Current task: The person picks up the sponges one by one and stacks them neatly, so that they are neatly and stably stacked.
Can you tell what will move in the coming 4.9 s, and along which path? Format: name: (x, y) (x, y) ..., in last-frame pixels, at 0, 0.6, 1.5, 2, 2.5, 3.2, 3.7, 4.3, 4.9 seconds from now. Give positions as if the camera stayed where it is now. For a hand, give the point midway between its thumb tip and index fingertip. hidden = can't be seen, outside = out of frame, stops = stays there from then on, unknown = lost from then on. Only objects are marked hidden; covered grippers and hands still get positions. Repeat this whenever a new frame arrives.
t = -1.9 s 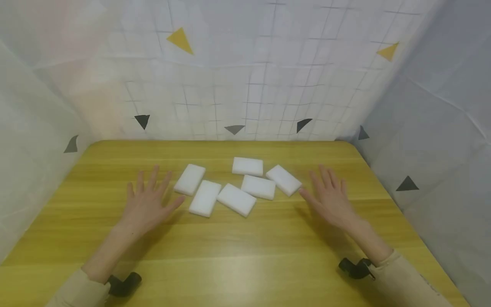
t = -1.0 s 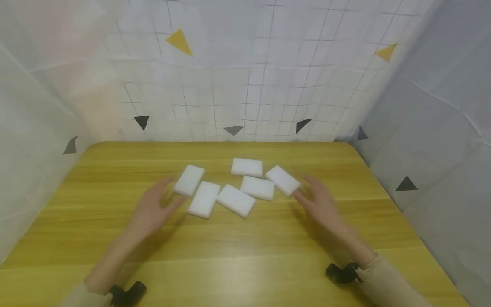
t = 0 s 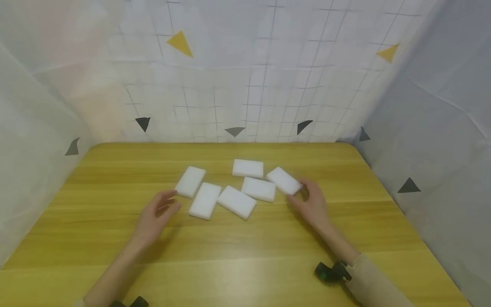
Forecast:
white rectangular sponge: (284, 182) (285, 182) (288, 178) (285, 177) (269, 189) (257, 200) (254, 204) (250, 213) (250, 221)
left hand: (183, 197) (182, 198) (186, 208) (195, 214) (203, 217) (220, 221) (236, 217) (237, 215) (238, 223)
right hand: (299, 188) (299, 190) (303, 187) (304, 184) (289, 193) (278, 202) (275, 206) (272, 213) (270, 220)

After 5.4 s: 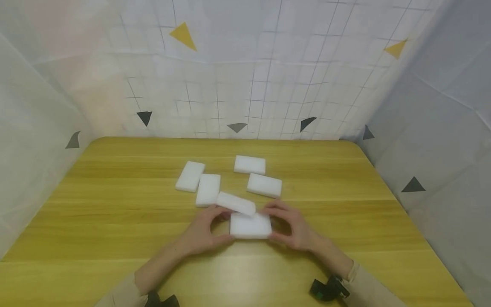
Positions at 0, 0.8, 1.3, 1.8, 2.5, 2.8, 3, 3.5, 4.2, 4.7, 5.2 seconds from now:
white rectangular sponge: (251, 226) (249, 222) (249, 219) (248, 215) (247, 215) (247, 215) (247, 215) (247, 215) (247, 215) (249, 216) hidden
white rectangular sponge: (236, 204) (234, 200) (234, 198) (233, 196) (229, 192) (222, 189) (221, 190) (221, 191) (224, 189) stops
white rectangular sponge: (208, 190) (207, 188) (207, 188) (206, 186) (202, 183) (198, 178) stops
white rectangular sponge: (190, 177) (190, 177) (190, 177) (189, 174) (186, 170) (183, 166) stops
left hand: (239, 227) (239, 220) (239, 218) (237, 215) (232, 207) (226, 205) (224, 205) (223, 208) (235, 213) (237, 216) unknown
right hand: (269, 225) (267, 221) (266, 220) (267, 215) (268, 212) (270, 209) (271, 207) (278, 201) (287, 186) stops

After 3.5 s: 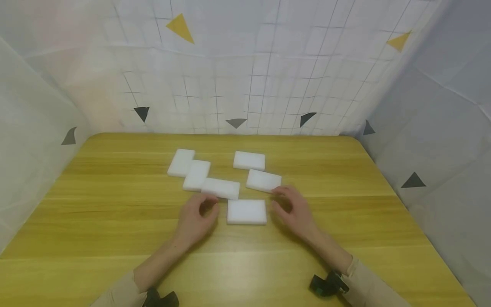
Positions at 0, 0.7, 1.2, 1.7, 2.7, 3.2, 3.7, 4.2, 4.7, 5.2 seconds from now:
white rectangular sponge: (264, 181) (264, 181) (264, 181) (263, 182) (264, 180) (263, 182) (261, 184) (254, 192) (252, 196) (249, 202)
left hand: (222, 205) (234, 210) (236, 213) unknown
right hand: (278, 198) (286, 183) (283, 183) (283, 184) (283, 184) (283, 185) (281, 188) (276, 194) (274, 197) (273, 202)

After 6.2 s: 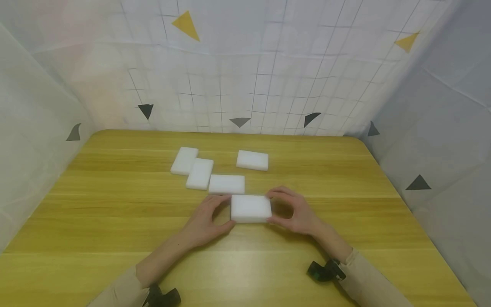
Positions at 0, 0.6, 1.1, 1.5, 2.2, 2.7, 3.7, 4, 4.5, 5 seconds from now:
right hand: (272, 209) (272, 208) (272, 208) (272, 209) (272, 210) (272, 210) (282, 183) (281, 177) (278, 166) (274, 162)

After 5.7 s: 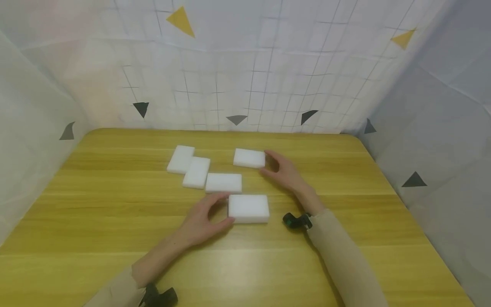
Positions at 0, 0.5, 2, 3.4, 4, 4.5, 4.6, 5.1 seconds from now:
white rectangular sponge: (249, 158) (249, 158) (256, 167) (267, 176) (263, 176) (260, 179) (259, 181) (255, 188)
right hand: (268, 160) (268, 160) (274, 170) (286, 179) (283, 181) (281, 184) (281, 185) (279, 192)

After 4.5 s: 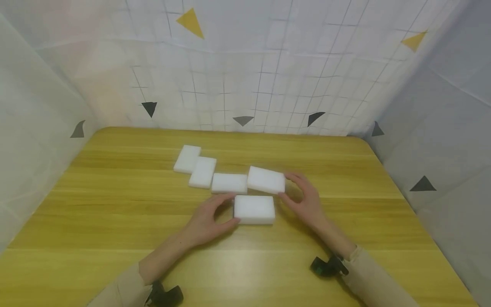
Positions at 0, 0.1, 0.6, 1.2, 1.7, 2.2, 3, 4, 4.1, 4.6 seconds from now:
white rectangular sponge: (266, 180) (265, 182) (262, 189) (259, 196) (256, 201) stops
right hand: (287, 185) (287, 187) (285, 193) (281, 198) (279, 202) (278, 204) (277, 205) (271, 204) stops

